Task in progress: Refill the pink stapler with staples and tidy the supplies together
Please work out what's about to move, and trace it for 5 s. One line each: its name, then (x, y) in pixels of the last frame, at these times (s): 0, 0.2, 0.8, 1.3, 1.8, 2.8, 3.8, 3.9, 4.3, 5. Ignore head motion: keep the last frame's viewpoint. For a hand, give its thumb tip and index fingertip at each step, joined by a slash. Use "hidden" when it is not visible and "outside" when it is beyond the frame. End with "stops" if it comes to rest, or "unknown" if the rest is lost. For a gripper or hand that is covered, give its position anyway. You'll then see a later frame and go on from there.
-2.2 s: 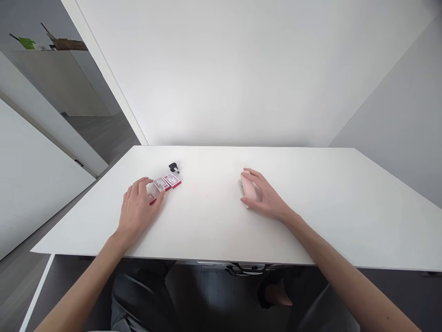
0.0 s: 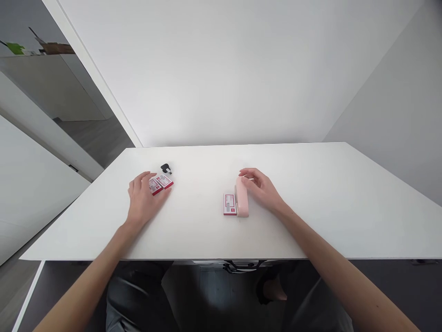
red and white staple box: (230, 204) (230, 204) (230, 204) (230, 204) (231, 207) (233, 212) stops
red and white staple box: (155, 186) (154, 187) (188, 199) (217, 203) (227, 200) (229, 198) stops
red and white staple box: (165, 182) (164, 182) (201, 196) (230, 201) (236, 201) (231, 210) stops
left hand: (169, 188)/(158, 174) (169, 187)/(154, 174) (202, 205)/(195, 186) (233, 216)/(231, 189) (243, 217)/(241, 185) (234, 215)/(228, 189) stops

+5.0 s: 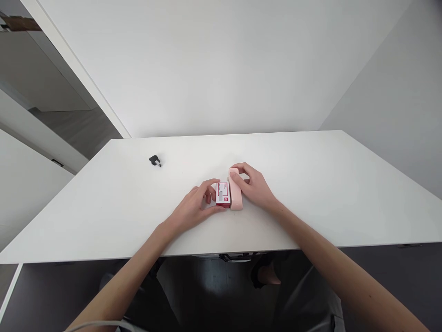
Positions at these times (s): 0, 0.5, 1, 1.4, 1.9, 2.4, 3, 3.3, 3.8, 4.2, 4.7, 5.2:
pink stapler: (235, 190) (235, 189) (235, 189) (235, 189) (235, 189) (235, 189) (235, 189) (235, 189) (235, 189) (235, 189) (236, 191) (260, 189)
red and white staple box: (224, 207) (223, 207) (223, 207) (223, 207) (223, 207) (223, 207) (223, 207) (223, 207) (223, 207) (223, 207) (228, 209) (250, 205)
red and white staple box: (223, 192) (223, 192) (223, 192) (223, 192) (223, 192) (223, 192) (223, 192) (223, 192) (223, 192) (223, 192) (223, 195) (247, 192)
red and white staple box: (224, 205) (223, 205) (223, 205) (223, 205) (223, 205) (223, 205) (223, 205) (223, 205) (223, 205) (223, 205) (228, 206) (251, 203)
small black staple remover: (155, 160) (155, 160) (154, 159) (173, 150) (221, 175) (223, 178) (221, 179) (221, 179) (221, 179) (221, 179) (222, 180) (241, 179)
left hand: (224, 207)/(221, 184) (176, 165)/(169, 160) (162, 159)/(151, 156) (179, 152)/(177, 149) (215, 169)/(229, 167) (211, 175)/(236, 169) (214, 174)/(221, 155) (216, 175)/(220, 157) (172, 175)/(172, 168) (164, 177)/(169, 167) (157, 178)/(162, 167) (158, 179)/(163, 167)
right hand: (232, 172)/(230, 172) (243, 163)/(240, 163) (240, 165)/(239, 164) (240, 164)/(239, 164) (241, 163)/(240, 163) (241, 164)/(239, 164) (241, 163)/(239, 164) (241, 164)/(240, 165) (249, 161)/(247, 164) (181, 209)/(181, 190) (182, 187)/(199, 173) (206, 183)/(220, 170)

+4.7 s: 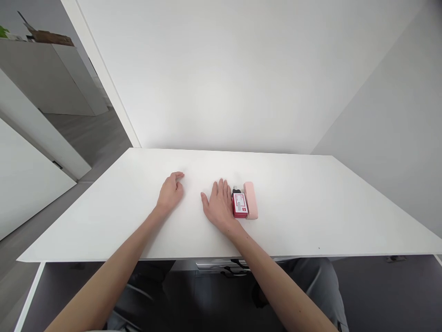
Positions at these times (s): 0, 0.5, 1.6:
pink stapler: (251, 200) (271, 199) (344, 200)
red and white staple box: (241, 217) (261, 215) (337, 217)
red and white staple box: (240, 203) (260, 202) (335, 204)
red and white staple box: (241, 215) (261, 213) (337, 215)
small black staple remover: (237, 190) (252, 190) (319, 192)
right hand: (203, 194)/(216, 183) (223, 192)/(234, 181) (291, 191)/(296, 182)

